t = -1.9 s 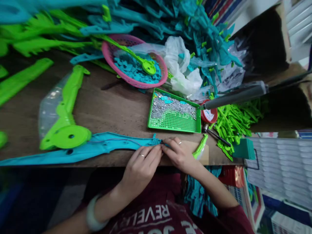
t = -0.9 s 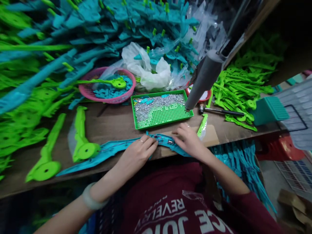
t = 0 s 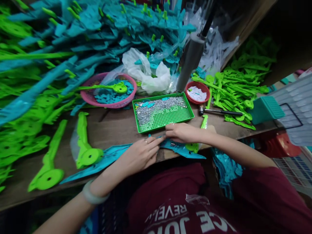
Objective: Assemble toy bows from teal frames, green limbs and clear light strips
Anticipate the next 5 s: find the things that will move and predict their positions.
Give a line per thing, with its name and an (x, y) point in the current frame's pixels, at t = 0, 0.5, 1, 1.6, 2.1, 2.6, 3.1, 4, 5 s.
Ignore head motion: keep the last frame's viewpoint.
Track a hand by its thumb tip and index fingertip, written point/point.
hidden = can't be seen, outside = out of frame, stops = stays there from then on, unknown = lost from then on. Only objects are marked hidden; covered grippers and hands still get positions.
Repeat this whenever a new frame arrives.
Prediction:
left hand: (156, 151)/(160, 149) (157, 154)/(161, 145) (158, 155)/(161, 147) (159, 155)/(162, 147) (160, 155)/(162, 148) (159, 143)/(165, 141) (159, 143)/(160, 144) stops
right hand: (169, 139)/(169, 140) (178, 144)/(178, 146) (180, 142)/(181, 144) (170, 138)/(170, 142) (167, 142)/(168, 144) (175, 144)/(176, 148) (172, 140)/(171, 139) (164, 150)/(159, 145) (164, 143)/(164, 145)

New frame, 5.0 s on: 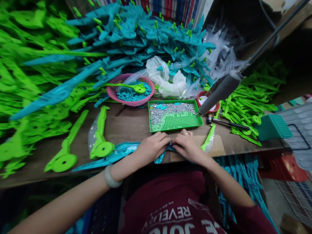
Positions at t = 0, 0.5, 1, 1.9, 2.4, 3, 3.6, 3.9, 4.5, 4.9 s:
left hand: (166, 144)/(169, 144) (169, 146)/(166, 150) (168, 145)/(169, 147) (168, 144)/(170, 146) (168, 145)/(170, 147) (167, 144)/(169, 148) (167, 146)/(171, 146) stops

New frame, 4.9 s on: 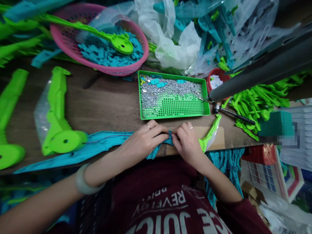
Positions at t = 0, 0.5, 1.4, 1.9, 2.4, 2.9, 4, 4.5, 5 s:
long teal bow frame half: (109, 139) (109, 139) (107, 139) (106, 139) (112, 139) (118, 143) (118, 142) (122, 141) (126, 141)
left hand: (165, 139)/(169, 138) (165, 139)/(168, 138) (165, 139)/(168, 138) (163, 137)/(164, 140) (164, 138)/(164, 139) (173, 144)/(167, 141) (171, 144)/(167, 141) (177, 139)/(174, 137) (176, 142)/(179, 138)
right hand: (173, 133)/(171, 138) (174, 138)/(170, 141) (176, 139)/(167, 138) (175, 139)/(167, 139) (194, 138)/(190, 131) (182, 134)/(179, 136) (186, 135)/(184, 136) (191, 141)/(190, 144) (194, 141)/(191, 145)

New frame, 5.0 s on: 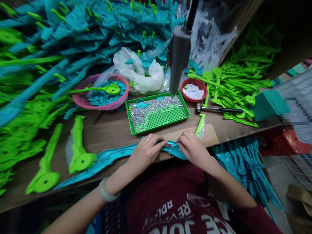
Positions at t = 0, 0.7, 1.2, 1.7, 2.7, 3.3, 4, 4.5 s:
left hand: (162, 146)/(166, 142) (164, 156)/(164, 149) (166, 153)/(167, 152) (172, 155)/(172, 153) stops
right hand: (177, 142)/(177, 146) (175, 146)/(176, 150) (175, 151)/(177, 153) (175, 145)/(178, 148) (181, 149)/(183, 151) (180, 150)/(179, 145) (187, 155)/(188, 156) (178, 152)/(180, 154)

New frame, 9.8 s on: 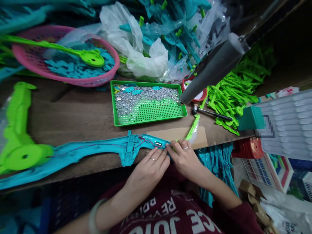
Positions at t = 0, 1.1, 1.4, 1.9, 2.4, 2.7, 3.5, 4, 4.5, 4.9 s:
left hand: (164, 164)/(169, 157) (145, 159)/(146, 151) (146, 156)/(148, 149) (143, 154)/(147, 152) (141, 151)/(145, 146) (141, 152)/(146, 149) stops
right hand: (171, 154)/(165, 146) (182, 148)/(173, 145) (155, 154)/(149, 148) (148, 149)/(152, 147) (149, 144)/(149, 145) (152, 143)/(150, 146) (152, 141)/(151, 144) (151, 143)/(149, 145) (153, 140)/(149, 142) (152, 142)/(150, 145)

